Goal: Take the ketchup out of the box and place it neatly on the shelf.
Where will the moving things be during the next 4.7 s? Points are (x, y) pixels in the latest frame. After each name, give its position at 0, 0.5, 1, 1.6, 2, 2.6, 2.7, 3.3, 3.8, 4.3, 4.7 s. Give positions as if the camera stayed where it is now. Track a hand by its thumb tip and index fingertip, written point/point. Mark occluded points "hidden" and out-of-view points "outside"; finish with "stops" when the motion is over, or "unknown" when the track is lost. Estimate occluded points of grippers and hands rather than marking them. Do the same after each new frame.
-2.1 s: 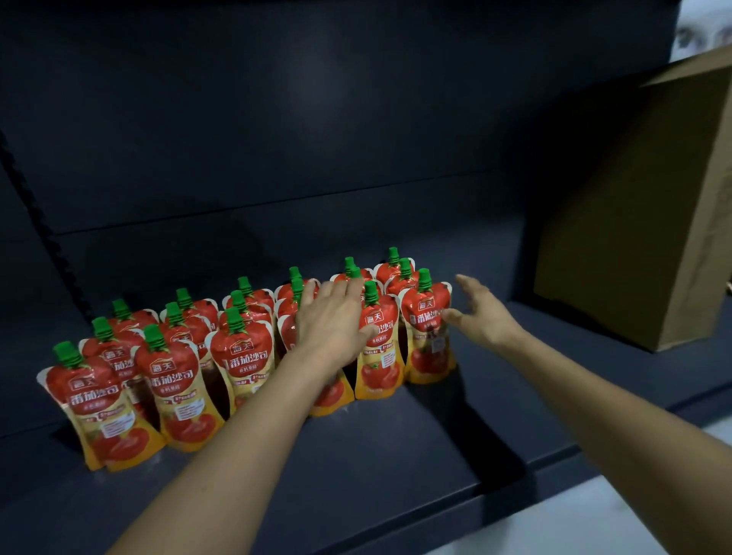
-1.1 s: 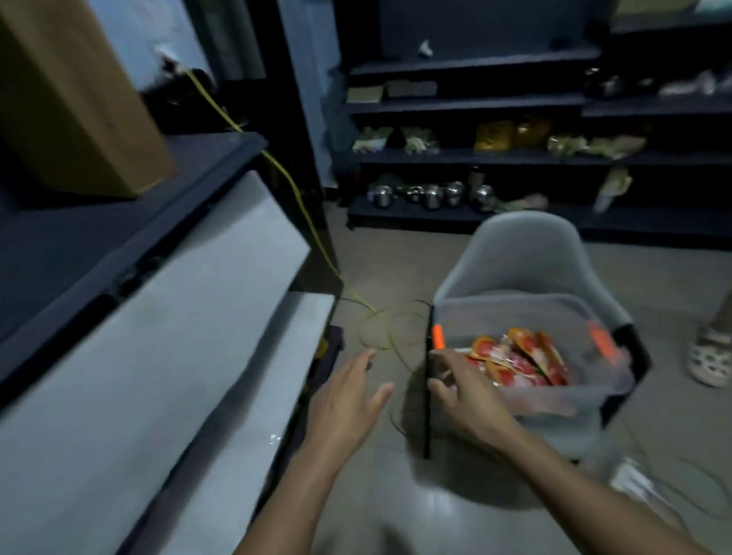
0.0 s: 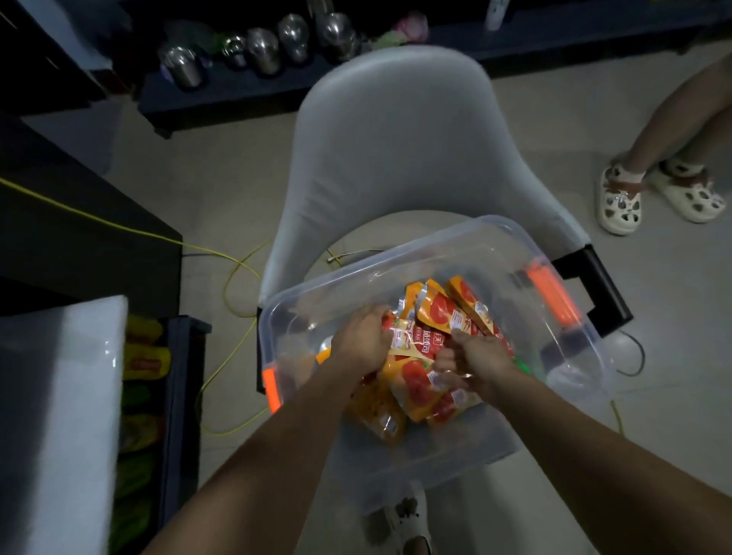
red ketchup pouch with green cap: hidden (404, 354) (379, 389) outside hidden hidden hidden hidden hidden hidden hidden
red ketchup pouch with green cap: (448, 317) (444, 316) (446, 365) hidden hidden hidden hidden hidden hidden hidden hidden
left hand: (390, 327)/(386, 306) (407, 357)/(385, 333) (389, 415)/(373, 374) unknown
right hand: (450, 337)/(443, 350) (446, 323)/(447, 330) (458, 373)/(444, 366) unknown

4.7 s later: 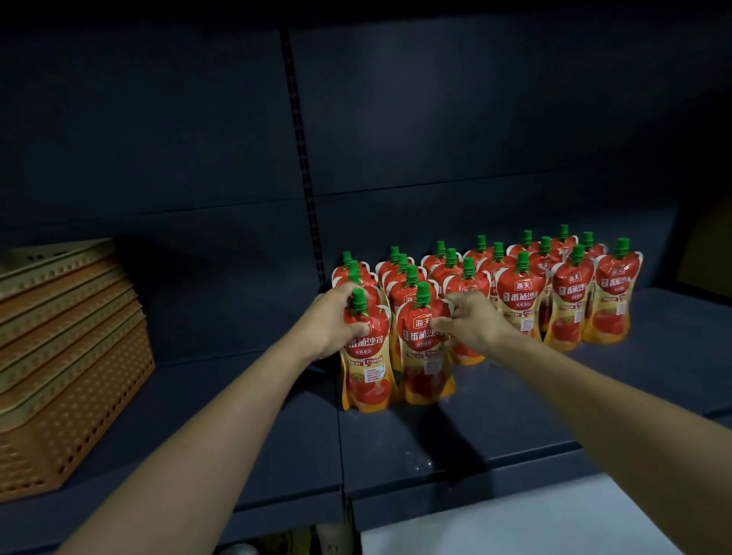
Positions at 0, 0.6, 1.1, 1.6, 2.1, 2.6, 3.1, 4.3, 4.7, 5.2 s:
red ketchup pouch with green cap: (424, 348) (422, 346) (413, 336) stops
left hand: (371, 326)/(368, 295) (371, 329)/(363, 288) (392, 360)/(352, 305) outside unknown
right hand: (429, 318)/(429, 315) (432, 319)/(428, 308) (475, 367)/(477, 333) outside unknown

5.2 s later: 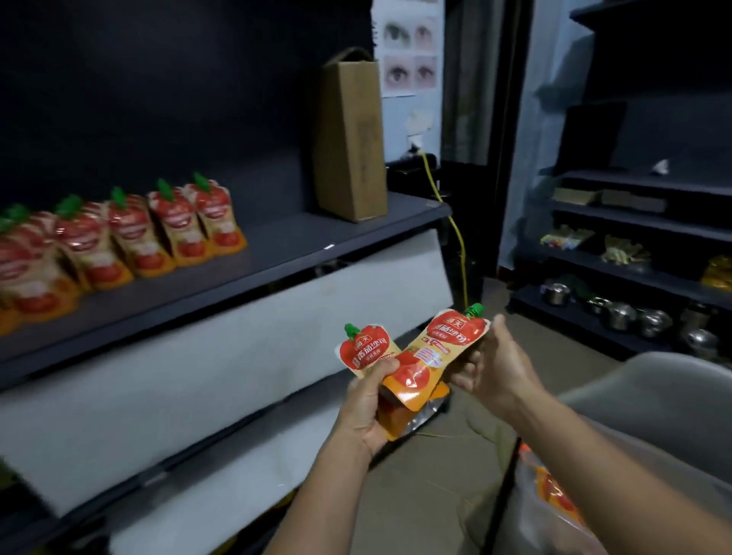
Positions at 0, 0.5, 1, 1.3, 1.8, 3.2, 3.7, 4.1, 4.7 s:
red ketchup pouch with green cap: (435, 355) (172, 308) (83, 255) (68, 253) (72, 258) (75, 254) (74, 254) (80, 258) (80, 258)
red ketchup pouch with green cap: (383, 375) (125, 344) (51, 338) (39, 321) (46, 310) (137, 246) stops
left hand: (415, 369)/(406, 368) (115, 320)/(133, 326) (30, 312)/(42, 317) (19, 296)/(29, 298) (26, 283)/(35, 286) (61, 229)/(70, 213) (62, 232)/(69, 209) (83, 237)/(63, 198) (235, 346)/(235, 325)
right hand: (491, 315)/(455, 330) (177, 282)/(187, 283) (76, 231)/(78, 225) (70, 229)/(64, 230) (76, 237)/(64, 234) (129, 211)/(133, 218) (134, 216)/(129, 216) (138, 228)/(149, 200) (269, 362)/(279, 340)

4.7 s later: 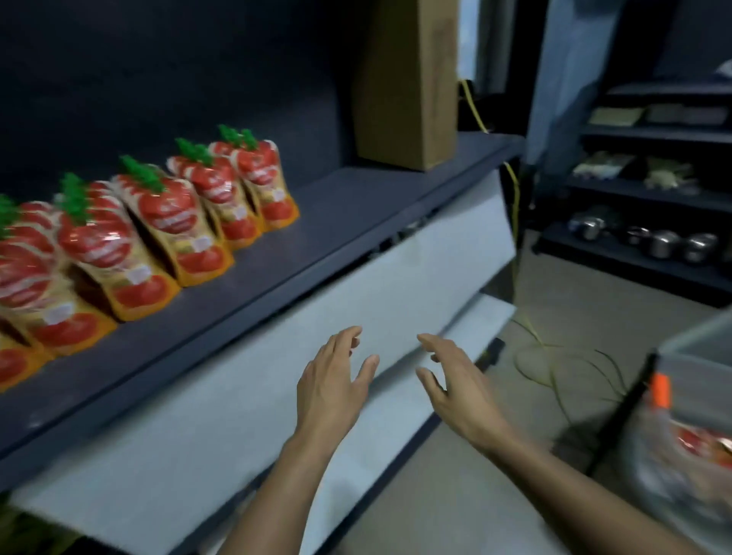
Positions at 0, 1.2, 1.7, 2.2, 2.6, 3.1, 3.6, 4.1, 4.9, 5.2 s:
red ketchup pouch with green cap: hidden outside outside outside outside outside (664, 359) (292, 217) (238, 202) (241, 203)
red ketchup pouch with green cap: hidden hidden hidden outside outside outside (526, 361) (234, 308) (198, 258) (211, 247)
left hand: (375, 352)/(361, 325) outside outside/(727, 441) outside/(718, 477) outside outside (556, 375)/(531, 356) (249, 303)/(248, 296) (213, 254)/(207, 246) (226, 243)/(218, 235)
right hand: (419, 366)/(418, 334) outside outside outside outside outside (646, 304)/(653, 304) (291, 182)/(293, 181) (216, 176)/(222, 170) (216, 177)/(226, 164)

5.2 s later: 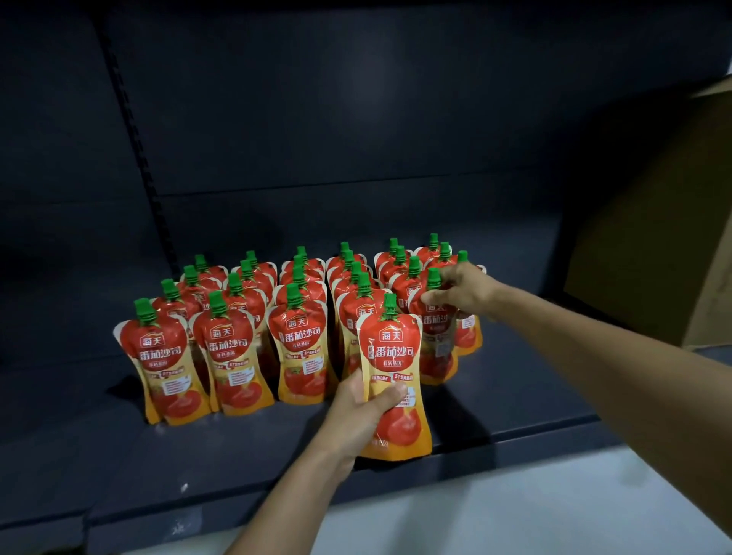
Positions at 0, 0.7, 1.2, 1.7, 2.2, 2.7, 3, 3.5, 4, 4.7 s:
red ketchup pouch with green cap: (356, 323) (356, 323) (356, 323) (356, 323) (368, 337) (366, 343) (366, 344) (365, 345) (367, 346) (356, 328)
red ketchup pouch with green cap: (392, 382) (473, 345) (498, 331) (483, 326) stops
left hand: (408, 381)/(402, 363) (495, 348)/(483, 330) (438, 286)/(421, 256) (421, 279)/(417, 284) (385, 303)/(384, 282) (383, 298)/(384, 295) (381, 308)/(384, 292) (381, 308)/(383, 293) (382, 309)/(384, 291) (437, 357)/(429, 305)
right hand: (420, 296)/(430, 280) (472, 295)/(475, 302) (512, 288)/(510, 300) (498, 283)/(493, 293) (489, 291)/(493, 275) (459, 252)/(474, 224) (423, 291)/(424, 279) (422, 295)/(417, 283) (426, 293)/(419, 283) (467, 354)/(464, 316)

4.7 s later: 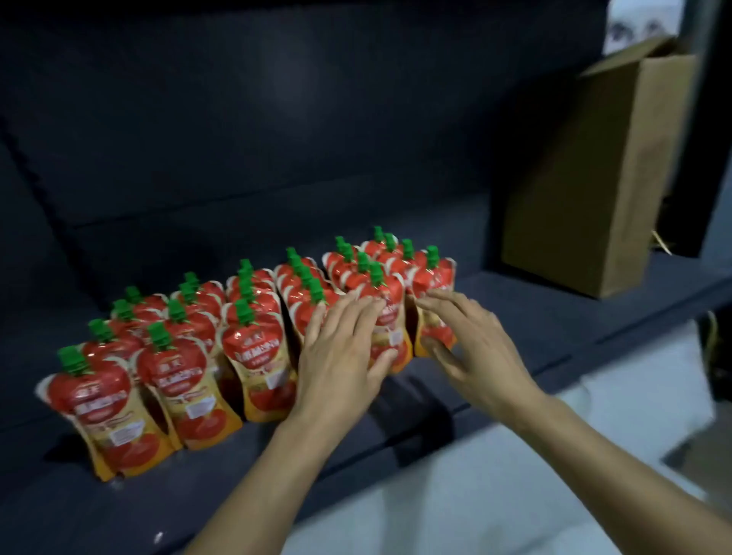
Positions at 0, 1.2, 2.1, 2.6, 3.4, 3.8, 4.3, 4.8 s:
red ketchup pouch with green cap: hidden outside outside outside outside outside outside (95, 510)
red ketchup pouch with green cap: hidden hidden outside hidden hidden hidden outside (218, 446)
left hand: (397, 348)/(383, 299) outside outside outside unknown

